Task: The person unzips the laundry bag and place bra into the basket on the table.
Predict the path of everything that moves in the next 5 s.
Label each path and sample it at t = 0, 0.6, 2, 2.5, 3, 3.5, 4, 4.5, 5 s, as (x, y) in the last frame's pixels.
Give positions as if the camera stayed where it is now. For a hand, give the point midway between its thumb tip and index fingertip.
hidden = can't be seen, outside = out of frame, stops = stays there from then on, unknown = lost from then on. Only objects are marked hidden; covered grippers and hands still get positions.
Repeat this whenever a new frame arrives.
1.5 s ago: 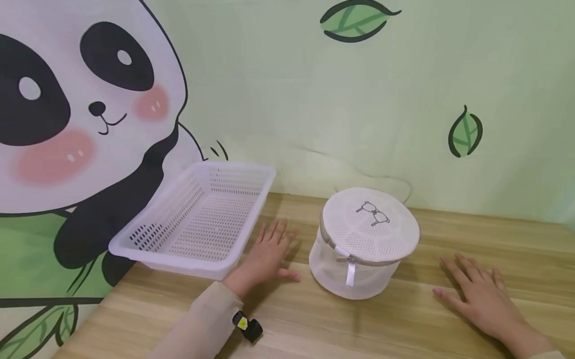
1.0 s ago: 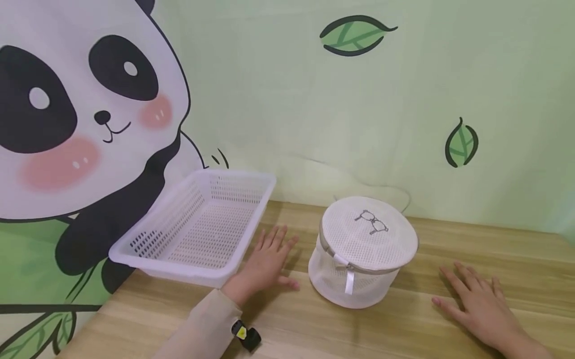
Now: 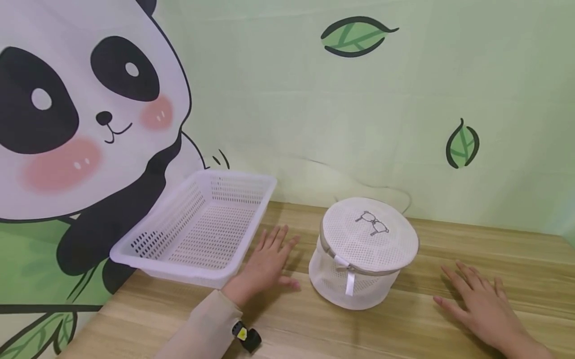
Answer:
left hand: (295, 254) (299, 247) (307, 239) (312, 241) (321, 249) (330, 254) (334, 256) (338, 250) (342, 256)
right hand: (423, 274) (426, 265) (430, 255) (424, 258) (416, 266) (401, 274) (381, 274) (370, 271) (359, 274)

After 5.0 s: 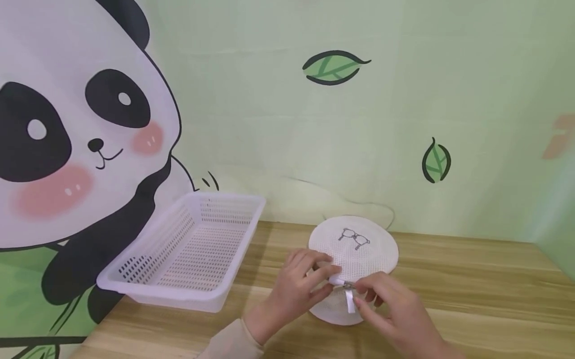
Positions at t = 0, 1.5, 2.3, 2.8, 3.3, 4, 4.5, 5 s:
left hand: (330, 269) (336, 276) stops

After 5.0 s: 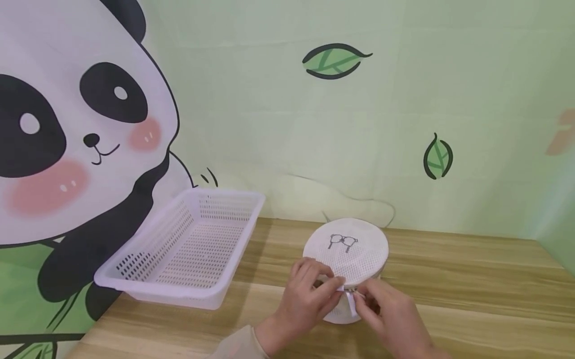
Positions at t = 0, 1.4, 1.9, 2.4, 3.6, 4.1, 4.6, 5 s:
right hand: (349, 290) (354, 290) (357, 287) (358, 286) (363, 283) (366, 279) (369, 277) (371, 273)

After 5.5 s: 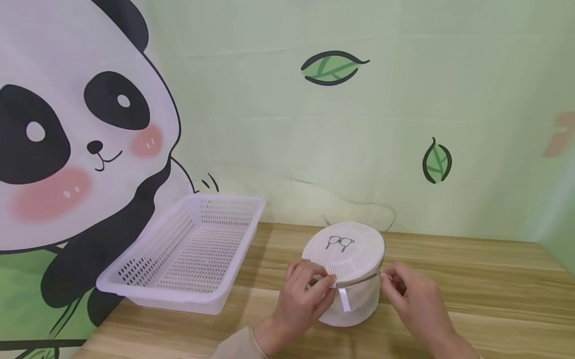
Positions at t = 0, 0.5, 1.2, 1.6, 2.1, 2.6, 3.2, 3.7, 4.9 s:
left hand: (327, 274) (326, 271) (317, 264) (315, 261) (313, 258) (312, 258) (310, 256) (316, 259) (346, 272)

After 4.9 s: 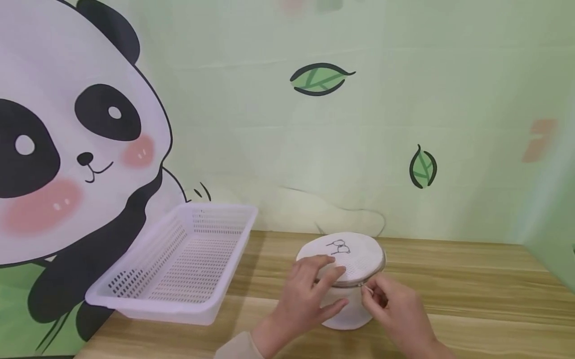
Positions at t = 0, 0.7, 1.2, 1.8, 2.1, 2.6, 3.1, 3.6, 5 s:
left hand: (337, 276) (341, 275) (339, 277) (336, 277) (336, 277) (335, 276) (333, 274) (332, 274) (322, 268)
right hand: (357, 284) (353, 288) (349, 292) (347, 293) (346, 293) (346, 293) (350, 291) (351, 289) (356, 285)

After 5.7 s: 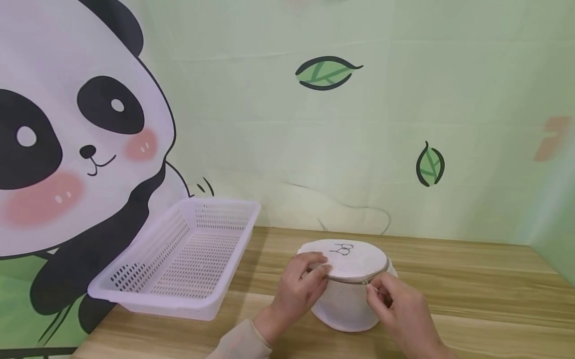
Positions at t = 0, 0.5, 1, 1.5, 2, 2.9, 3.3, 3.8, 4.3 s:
left hand: (322, 264) (321, 262) (319, 262) (315, 260) (314, 258) (316, 260) (330, 268) (345, 276) (353, 279)

